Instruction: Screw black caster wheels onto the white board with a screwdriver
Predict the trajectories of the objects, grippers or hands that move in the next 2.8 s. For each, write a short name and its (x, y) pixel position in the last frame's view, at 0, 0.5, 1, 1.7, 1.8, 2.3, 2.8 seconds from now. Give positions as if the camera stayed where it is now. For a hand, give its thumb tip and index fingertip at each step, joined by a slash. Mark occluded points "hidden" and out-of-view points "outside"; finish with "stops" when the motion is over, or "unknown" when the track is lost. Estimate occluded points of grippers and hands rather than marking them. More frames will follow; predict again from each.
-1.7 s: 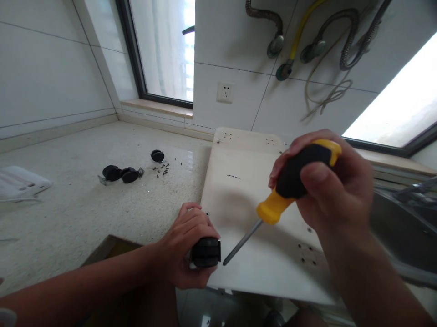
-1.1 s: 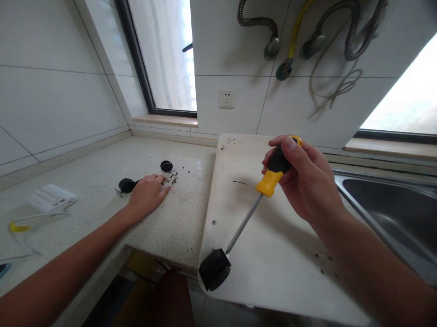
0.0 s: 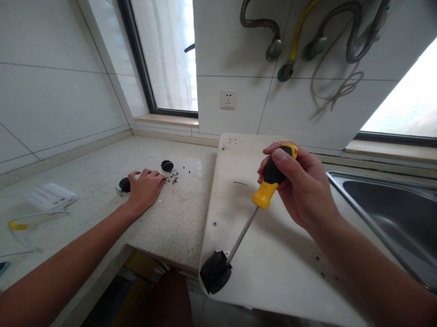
yellow and black screwdriver: (266, 193) (267, 174) (278, 164) (280, 172) (283, 178) (288, 193) hidden
small black screw: hidden (183, 171) (206, 193) (204, 191) (206, 192) hidden hidden
left hand: (164, 179)/(165, 182) (180, 173)/(180, 172) (207, 194)/(208, 191) (203, 192)/(208, 189) (203, 194)/(208, 192) (221, 295)/(225, 232) (212, 272)/(229, 252)
right hand: (273, 148)/(267, 153) (298, 138)/(289, 142) (327, 133)/(321, 131) (347, 160)/(352, 137) (350, 173)/(364, 144) unknown

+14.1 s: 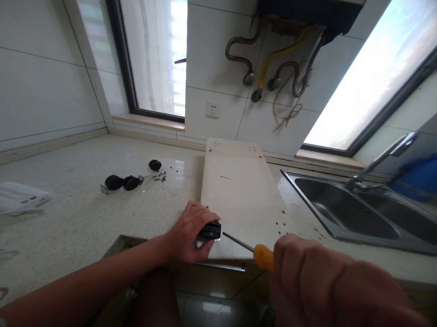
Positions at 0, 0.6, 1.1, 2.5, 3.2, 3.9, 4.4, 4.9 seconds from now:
yellow and black screwdriver: (266, 258) (256, 223) (256, 226) (260, 230) (300, 226) (314, 236) (306, 236) (300, 229)
black caster wheel: (210, 232) (221, 231) (221, 231) (221, 231) (221, 231) (221, 231) (221, 231) (224, 203)
small black screw: hidden hidden hidden (179, 172) (233, 219) (234, 217) (231, 211) (230, 209)
left hand: (209, 240)/(219, 222) (205, 225)/(216, 209) (170, 179)/(172, 179) (177, 174)/(180, 173) (231, 217)/(229, 213) (231, 217)/(238, 214) (227, 211)/(235, 208) (226, 220)/(230, 190)
right hand: (387, 292)/(341, 326) (284, 190)/(276, 201) (282, 192)/(275, 204) (288, 196)/(282, 209) (377, 215)/(344, 224) (414, 237)/(379, 248) (423, 245)/(365, 246) (366, 226)/(347, 235)

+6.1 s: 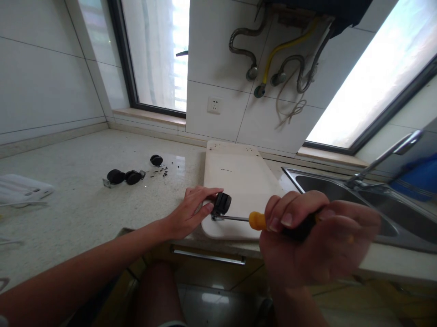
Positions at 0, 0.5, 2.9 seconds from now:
black caster wheel: (221, 204) (221, 204) (218, 228)
left hand: (212, 204)/(221, 191) (211, 206)/(221, 192) (211, 237)/(226, 217)
right hand: (328, 204)/(331, 219) (318, 196)/(318, 209) (217, 277)/(223, 262)

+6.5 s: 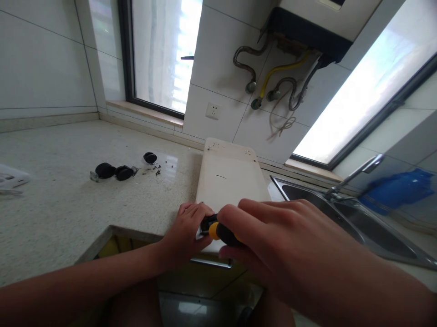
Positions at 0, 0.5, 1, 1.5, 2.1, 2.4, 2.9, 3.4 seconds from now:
yellow and black screwdriver: (220, 232) (220, 229) (216, 254) (253, 185) (243, 182) (245, 182) (247, 182) (270, 185)
black caster wheel: (208, 224) (209, 223) (211, 223) (216, 218) stops
small black screw: hidden hidden hidden hidden hidden hidden (194, 165) (209, 174)
left hand: (209, 231)/(213, 221) (207, 229)/(212, 222) (206, 229)/(213, 221) (217, 246)/(217, 211) (147, 172)/(148, 177) (144, 171)/(146, 178) (191, 161)/(193, 162) (213, 171)/(210, 168)
right hand: (220, 246)/(230, 234) (214, 247)/(240, 233) (221, 258)/(221, 251) (271, 166)/(266, 183) (259, 175)/(250, 183) (262, 175)/(253, 185) (268, 172)/(259, 182) (310, 187)/(288, 186)

